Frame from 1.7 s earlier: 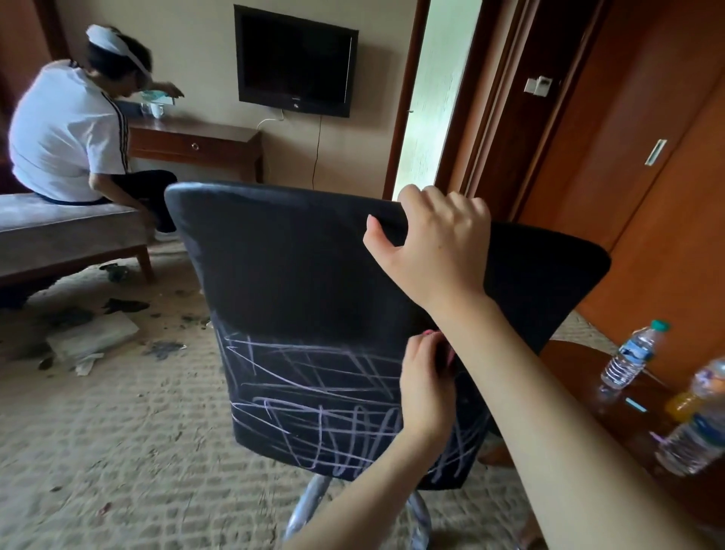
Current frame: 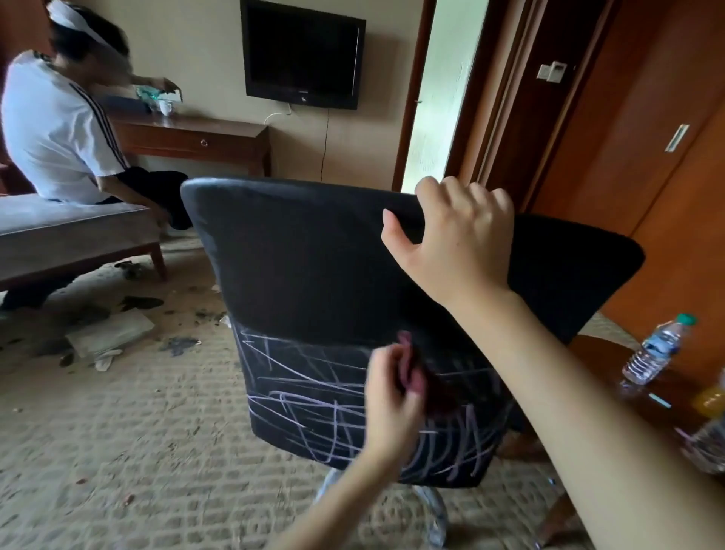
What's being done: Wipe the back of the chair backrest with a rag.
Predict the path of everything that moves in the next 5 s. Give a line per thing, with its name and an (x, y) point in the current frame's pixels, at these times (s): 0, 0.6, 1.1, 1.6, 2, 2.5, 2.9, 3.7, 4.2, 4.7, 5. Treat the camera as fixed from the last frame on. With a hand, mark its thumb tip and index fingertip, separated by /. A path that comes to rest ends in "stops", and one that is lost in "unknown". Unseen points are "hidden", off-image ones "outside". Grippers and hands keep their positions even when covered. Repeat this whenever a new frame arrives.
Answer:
dark red rag: (417, 374) (313, 328) (525, 389) (449, 379) (395, 320) (475, 383) (483, 418) (461, 432) (425, 351) (473, 391) (510, 425)
black office chair: (379, 323) (385, 324) (375, 320) (371, 318) (378, 314) (388, 311) (394, 313) (368, 323) (368, 323) (369, 319) (369, 325)
left hand: (418, 366)/(418, 354) (321, 331)/(312, 321) (510, 391)/(526, 376) (440, 367)/(445, 363) (396, 344)/(398, 306) (504, 414)/(526, 396) (498, 456)/(500, 461) (460, 444)/(477, 431) (379, 277)/(381, 223) (433, 238)/(414, 184) (437, 242)/(420, 187)
right hand: (394, 202)/(432, 209) (489, 230)/(532, 225) (462, 230)/(506, 223) (459, 237)/(493, 218) (510, 244)/(537, 225) (506, 244)/(529, 223) (509, 244)/(532, 224) (455, 426)/(458, 416) (411, 369)/(408, 353) (479, 407)/(472, 414) (533, 450)/(519, 446)

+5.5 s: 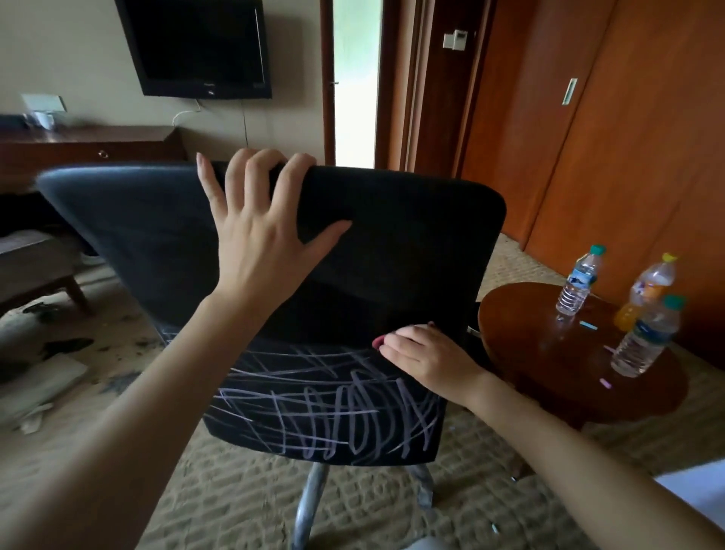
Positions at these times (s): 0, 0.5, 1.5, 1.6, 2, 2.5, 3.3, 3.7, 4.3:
dark red rag: (385, 340) (425, 399) (404, 369) (441, 376) (341, 323) (425, 366) (382, 376) (282, 342) (373, 386)
left hand: (340, 211)/(298, 159) (342, 206)/(297, 158) (348, 205)/(309, 156) (356, 205)/(318, 158) (355, 207)/(323, 158) (349, 205)/(320, 158) (271, 195)/(229, 152) stops
right hand: (397, 344)/(383, 344) (429, 402)/(424, 406) (402, 366)/(403, 378) (432, 391)/(435, 401) (338, 341)/(338, 350) (410, 380)/(414, 391) (382, 375)/(384, 386) (283, 335)/(288, 350) (388, 397)/(380, 407)

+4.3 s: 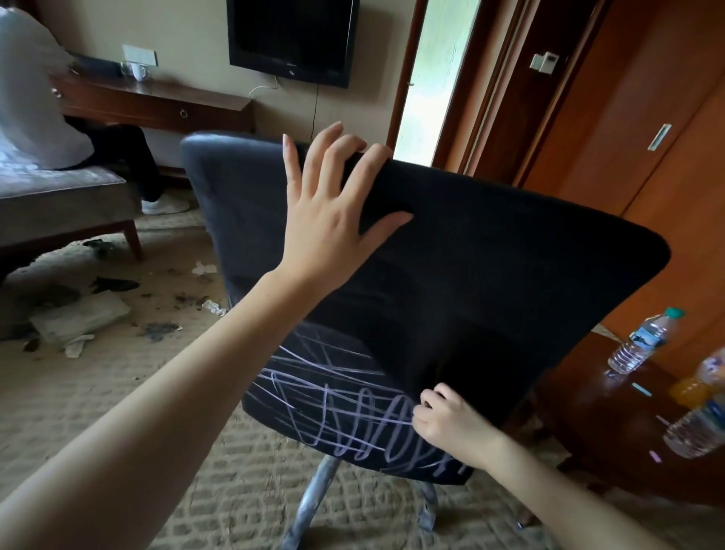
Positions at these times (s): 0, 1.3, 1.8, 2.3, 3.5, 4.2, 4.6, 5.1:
dark red rag: (426, 401) (336, 344) (337, 375) (399, 398) (302, 361) (345, 393) (282, 348) (318, 398)
black office chair: (385, 312) (392, 314) (399, 317) (402, 313) (412, 315) stops
left hand: (403, 199)/(377, 149) (326, 185)/(296, 136) (330, 187)/(303, 148) (320, 194)/(283, 145) (297, 200)/(254, 154) (290, 199)/(252, 156) (303, 207)/(264, 160) (302, 209)/(264, 161)
right hand: (439, 417)/(430, 425) (349, 343)/(343, 344) (350, 358)/(342, 363) (408, 406)/(403, 404) (319, 348)/(319, 350) (346, 384)/(360, 399) (289, 338)/(301, 349) (318, 388)/(331, 394)

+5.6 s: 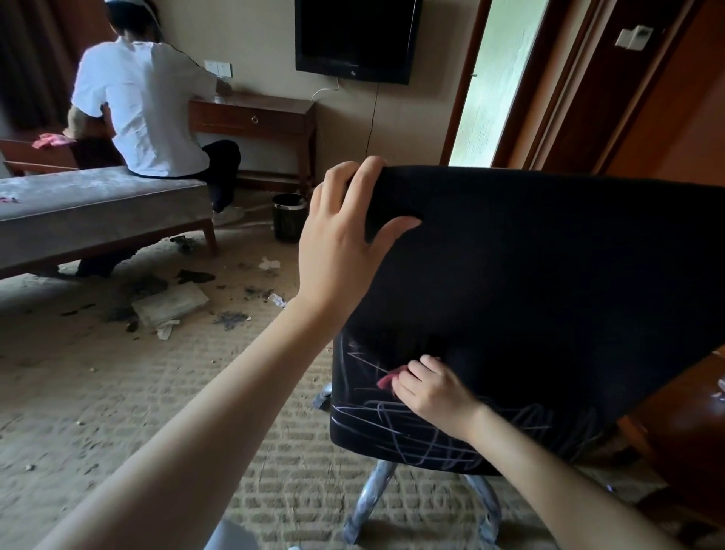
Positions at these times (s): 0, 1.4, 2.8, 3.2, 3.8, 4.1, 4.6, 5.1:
dark red rag: (392, 378) (345, 349) (374, 413) (382, 434) (369, 443) (387, 467) (480, 381) (425, 376)
black office chair: (498, 315) (508, 324) (512, 329) (512, 329) (512, 329) (512, 329) (512, 329) (481, 302)
left hand: (413, 211)/(377, 165) (413, 216)/(392, 174) (346, 252)/(334, 214) (376, 410)/(383, 422) (352, 433)/(355, 428) (380, 466)/(386, 455) (349, 381)/(330, 347) (350, 367)/(347, 358)
right hand: (401, 371)/(403, 383) (339, 339)/(340, 343) (388, 437)/(387, 418) (393, 393)/(387, 410) (401, 446)/(402, 455) (382, 439)/(388, 439) (484, 382)/(500, 369) (420, 377)/(436, 365)

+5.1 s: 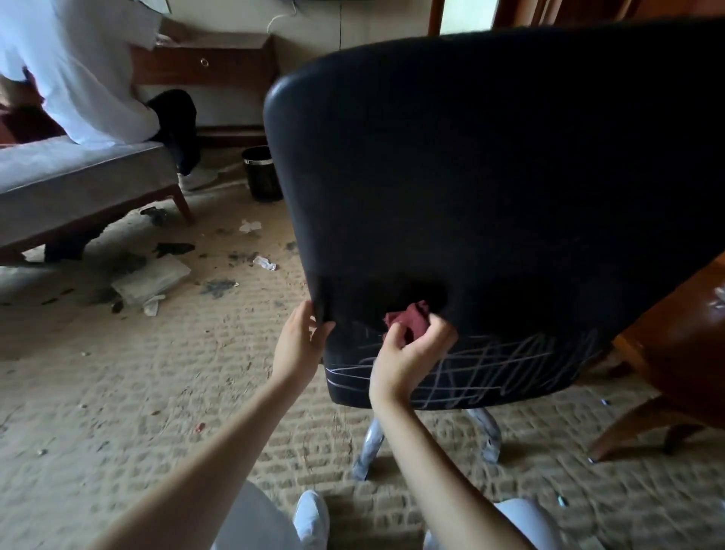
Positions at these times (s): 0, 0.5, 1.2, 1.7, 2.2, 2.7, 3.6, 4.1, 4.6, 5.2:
dark red rag: (409, 321) (401, 340) (374, 342) (465, 348) (477, 350) (393, 355) (476, 356) (578, 353) (488, 360) (540, 363)
black office chair: (464, 232) (464, 226) (461, 223) (461, 224) (464, 227) (468, 233) (445, 221) (456, 217) (468, 213) (474, 211)
left hand: (329, 321)/(325, 312) (326, 322)/(323, 307) (330, 323)/(327, 309) (331, 323)/(327, 307) (331, 321)/(327, 311) (330, 323)/(324, 313) (310, 305)/(304, 291) unknown
right hand: (404, 322)/(420, 307) (396, 350)/(403, 329) (366, 345)/(374, 333) (468, 352)/(477, 338) (471, 346)/(481, 339) (399, 348)/(412, 341) (480, 351)/(489, 341) (566, 351)/(577, 335) (485, 359)/(491, 353) (528, 360)/(541, 353)

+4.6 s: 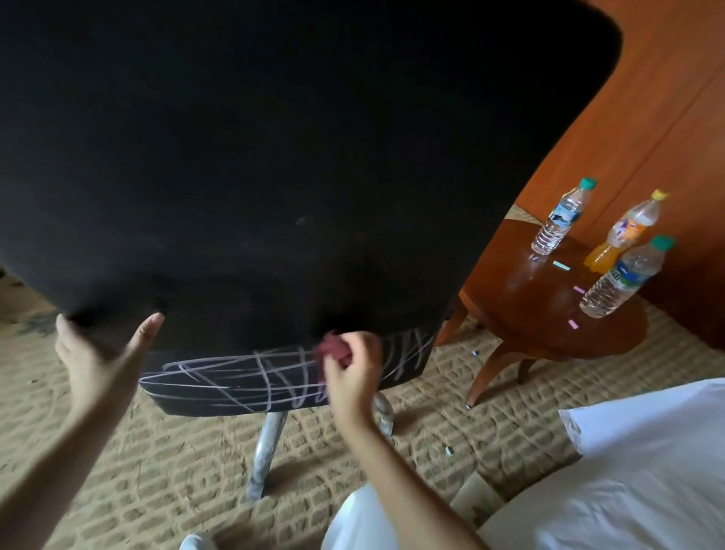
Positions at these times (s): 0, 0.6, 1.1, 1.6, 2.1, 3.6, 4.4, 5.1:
dark red rag: (334, 350) (389, 340) (441, 352) (394, 350) (437, 358) (337, 382) (316, 382) (336, 390)
black office chair: (272, 198) (288, 196) (286, 203) stops
left hand: (159, 313)/(94, 299) (313, 321)/(225, 335) (298, 324)/(213, 332) (310, 326)/(218, 328) (310, 328)/(219, 332) (311, 326)/(218, 334) (316, 324)/(226, 333) (315, 327)/(224, 332)
right hand: (332, 350)/(336, 342) (378, 340)/(388, 331) (436, 350)/(451, 345) (391, 344)/(399, 343) (439, 355)/(450, 349) (347, 379)/(357, 366) (324, 387)/(320, 375) (344, 388)/(347, 382)

